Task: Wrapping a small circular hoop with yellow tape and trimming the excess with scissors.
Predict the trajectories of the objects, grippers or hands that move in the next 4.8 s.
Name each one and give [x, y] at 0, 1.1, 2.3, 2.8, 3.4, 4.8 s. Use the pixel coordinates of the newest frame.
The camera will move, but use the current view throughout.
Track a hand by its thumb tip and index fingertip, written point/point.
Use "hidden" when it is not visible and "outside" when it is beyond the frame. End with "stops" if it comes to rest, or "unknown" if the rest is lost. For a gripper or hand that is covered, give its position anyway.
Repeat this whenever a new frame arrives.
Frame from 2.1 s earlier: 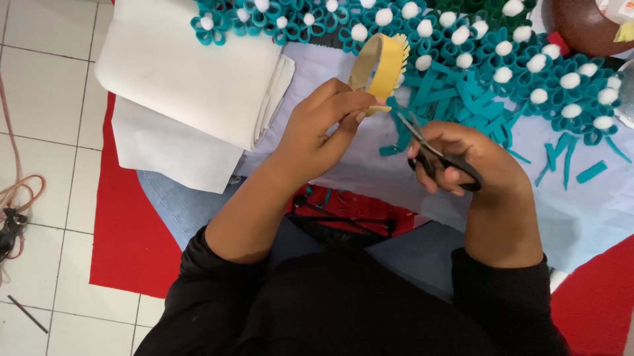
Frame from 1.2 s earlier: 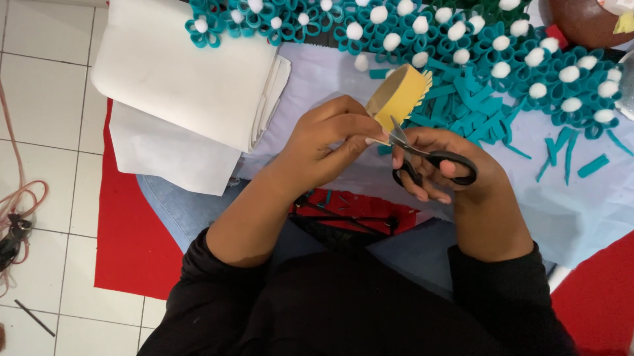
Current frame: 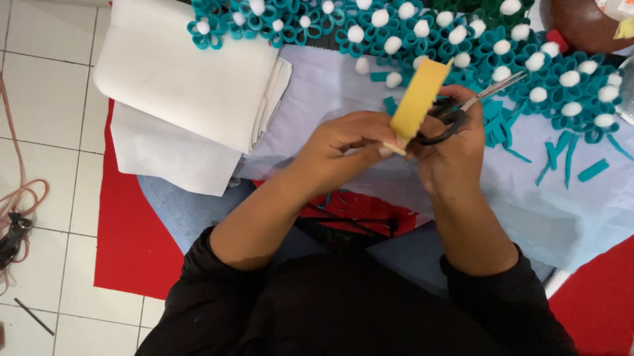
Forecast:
yellow tape roll: [419, 98] [429, 119] [392, 90] [403, 106] [399, 110] [406, 83]
black-handled scissors: [462, 108] [464, 88] [430, 164] [431, 165] [422, 166] [474, 114]
left hand: [396, 145]/[405, 137] [399, 157]/[413, 165] [371, 142]/[384, 145] [371, 153]/[386, 158] [371, 157]/[384, 161] [352, 115]/[355, 105]
right hand: [420, 115]/[447, 91] [399, 124]/[427, 102] [426, 185]/[403, 161] [430, 187]/[404, 167] [426, 187]/[398, 159] [428, 109]/[465, 92]

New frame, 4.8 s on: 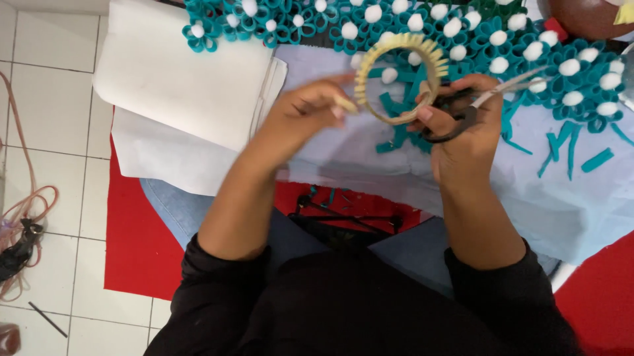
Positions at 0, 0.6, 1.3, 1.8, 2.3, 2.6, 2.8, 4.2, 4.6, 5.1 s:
yellow tape roll: [399, 78] [369, 98] [358, 106] [352, 106] stops
black-handled scissors: [471, 107] [438, 103] [425, 110] [426, 114] [463, 114] [461, 121] [471, 117] [436, 148] [438, 131] [424, 122]
small piece of yellow tape: [346, 104] [339, 143] [341, 122] [355, 104] [395, 148] [397, 150] [402, 151] [378, 127] [383, 124] [374, 120]
left hand: [346, 112]/[349, 102] [324, 141]/[335, 147] [326, 117]/[338, 128] [349, 108]/[353, 98] [390, 144]/[379, 120] [393, 145]/[383, 129] [396, 150]/[393, 146] [384, 127]/[378, 103] [373, 119]/[379, 103] [370, 117]/[370, 97]
right hand: [423, 104]/[461, 86] [395, 117]/[422, 97] [383, 124]/[409, 106] [382, 126]/[406, 103] [416, 132]/[436, 100] [406, 138]/[432, 113] [414, 132]/[444, 114] [385, 134]/[406, 125] [387, 125]/[414, 113] [385, 131]/[405, 111]

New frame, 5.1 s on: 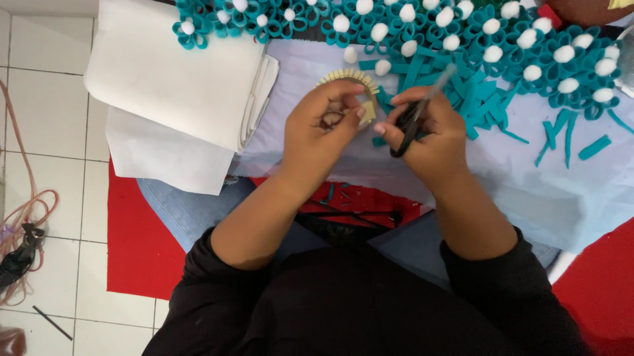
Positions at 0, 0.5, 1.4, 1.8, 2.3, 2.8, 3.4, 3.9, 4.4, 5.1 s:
black-handled scissors: [417, 114] [374, 138] [376, 136] [375, 134] [375, 131] [381, 137] [375, 148] [381, 134] [382, 134] [382, 128]
small piece of yellow tape: [367, 113] [348, 98] [357, 104] [357, 103] [354, 103] [331, 96] [342, 97] [351, 98] [357, 104] [357, 102]
left hand: [363, 110]/[361, 89] [345, 98]/[330, 66] [351, 103]/[342, 75] [352, 102]/[341, 73] [350, 102]/[340, 74] [343, 93]/[347, 79] [341, 97]/[347, 96] [347, 102]/[330, 73] [355, 109]/[340, 78] [354, 108]/[340, 77]
right hand: [378, 124]/[398, 103] [355, 172]/[365, 146] [355, 165]/[366, 142] [355, 163]/[367, 141] [356, 161]/[368, 139] [361, 157]/[369, 132] [361, 181]/[367, 154] [362, 159]/[375, 134] stops

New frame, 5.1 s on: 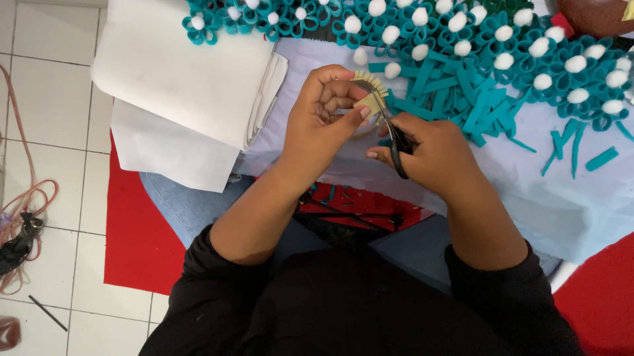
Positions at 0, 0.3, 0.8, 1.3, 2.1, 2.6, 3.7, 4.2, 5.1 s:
black-handled scissors: [391, 132] [391, 129] [394, 128] [385, 144] [376, 164] [396, 145] [400, 137] stops
small piece of yellow tape: [369, 105] [368, 103] [357, 106] [354, 79] [352, 104] [363, 99] [379, 109] stops
left hand: [366, 110]/[354, 78] [366, 109]/[354, 78] [357, 108]/[344, 76] [358, 107]/[338, 60] [354, 124]/[356, 81] [344, 91]/[361, 78] [350, 92]/[378, 88] [350, 92]/[377, 87] [350, 94]/[376, 79]
right hand: [371, 157]/[384, 135] [371, 156]/[383, 135] [377, 142]/[385, 127] [371, 169]/[381, 148] [367, 189]/[377, 171] [370, 165]/[380, 148] [372, 158]/[379, 139] stops

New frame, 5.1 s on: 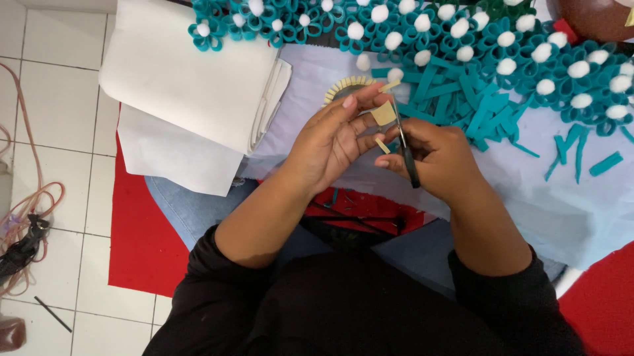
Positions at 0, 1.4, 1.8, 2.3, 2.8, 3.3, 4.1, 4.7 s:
black-handled scissors: [404, 143] [404, 143] [404, 142] [416, 133] [384, 148] [387, 150] [390, 161] [376, 155]
small piece of yellow tape: [383, 114] [387, 118] [387, 118] [368, 90] [357, 74] [363, 85] [340, 72] [343, 78]
left hand: [353, 100]/[379, 86] [355, 103]/[386, 94] [356, 102]/[386, 94] [346, 102]/[350, 64] [351, 110]/[337, 66] [350, 111]/[356, 76] [343, 105]/[325, 71] [353, 111]/[325, 74]
right hand: [377, 164]/[384, 143] [378, 159]/[384, 138] [379, 159]/[386, 138] [387, 153]/[417, 154] [366, 177]/[373, 151] [368, 176]/[373, 160] [374, 184]/[371, 175] [350, 177]/[364, 161]

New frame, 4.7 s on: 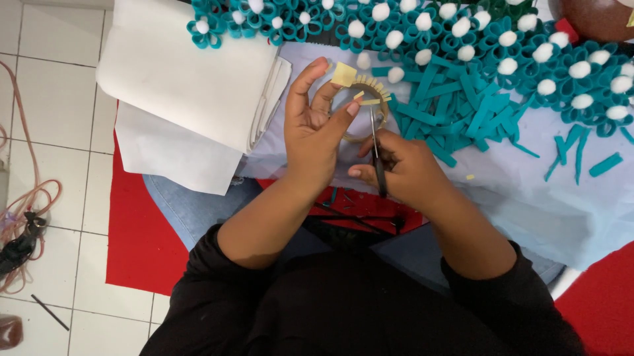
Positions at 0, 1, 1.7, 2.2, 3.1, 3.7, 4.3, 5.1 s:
black-handled scissors: [376, 153] [377, 149] [377, 149] [380, 146] [401, 146] [405, 152] [423, 158] [437, 159]
small piece of yellow tape: [344, 75] [348, 78] [349, 78] [348, 76] [352, 137] [362, 142] [363, 143] [358, 140]
left hand: [354, 109]/[326, 71] [356, 110]/[331, 73] [357, 110]/[333, 72] [355, 107]/[332, 72] [357, 101]/[380, 90] [370, 111]/[389, 97] [370, 114]/[391, 108] [354, 107]/[378, 100]
right hand: [350, 175]/[365, 160] [351, 174]/[365, 159] [351, 174]/[364, 158] [352, 169]/[369, 153] [376, 160]/[386, 141] [384, 175]/[380, 164] [461, 148]/[411, 184] [444, 189]/[404, 164]

